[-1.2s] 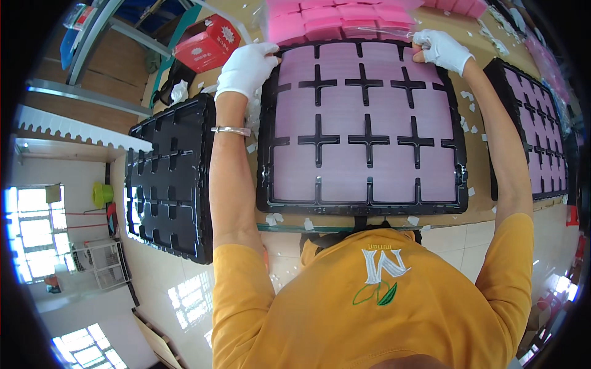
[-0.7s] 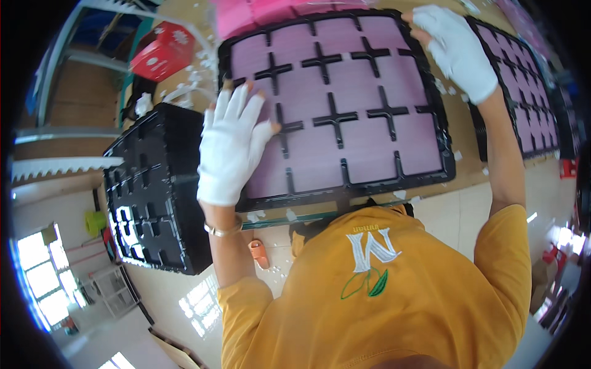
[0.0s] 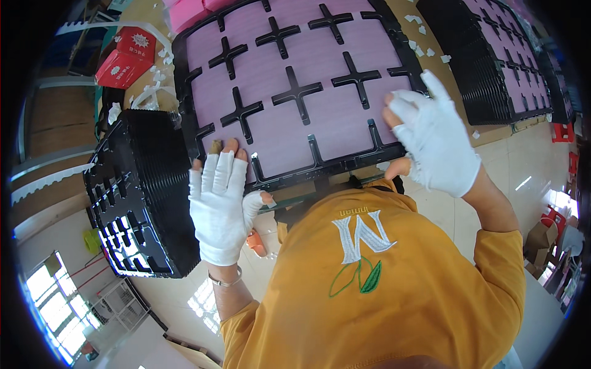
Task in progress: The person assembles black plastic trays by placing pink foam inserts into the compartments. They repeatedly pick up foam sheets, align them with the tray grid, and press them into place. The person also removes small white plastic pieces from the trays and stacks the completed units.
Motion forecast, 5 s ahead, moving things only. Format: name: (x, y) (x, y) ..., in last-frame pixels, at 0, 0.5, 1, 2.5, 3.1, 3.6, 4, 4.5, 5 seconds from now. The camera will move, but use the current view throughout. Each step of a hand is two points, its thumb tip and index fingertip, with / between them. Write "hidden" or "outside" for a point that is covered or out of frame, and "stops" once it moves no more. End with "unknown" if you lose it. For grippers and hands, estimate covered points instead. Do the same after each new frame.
black tray with pink foam inserts: (288, 78) (288, 78) (288, 78) (512, 36) (508, 45) (508, 42) (521, 43) stops
left hand: (273, 190)/(237, 151) (202, 169)/(183, 154) (221, 65)/(206, 48) (420, 16)/(411, 5) (480, 44)/(467, 40) (477, 44)/(465, 42) (476, 16)/(461, 1) (507, 109)/(510, 84) (460, 43)/(456, 16)
right hand: (387, 175)/(394, 111) (409, 123)/(420, 60) (349, 12)/outside unknown

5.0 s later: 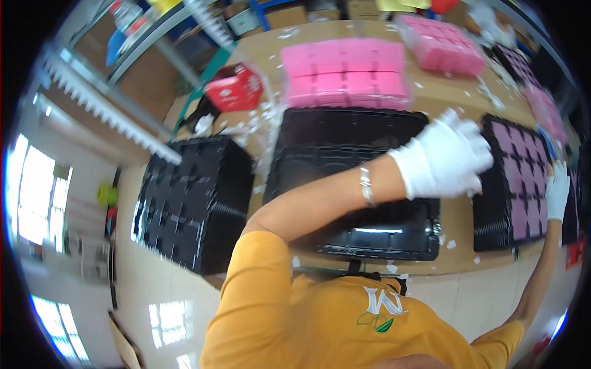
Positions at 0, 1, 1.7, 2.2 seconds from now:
white strip of adhesive tabs: (222, 37) (215, 26) (195, 73) (224, 118)
left hand: (473, 186)/(477, 165) (229, 68)/(232, 60) (221, 158)/(222, 150) (229, 178)/(231, 169)
right hand: (554, 175)/(556, 163) outside outside unknown

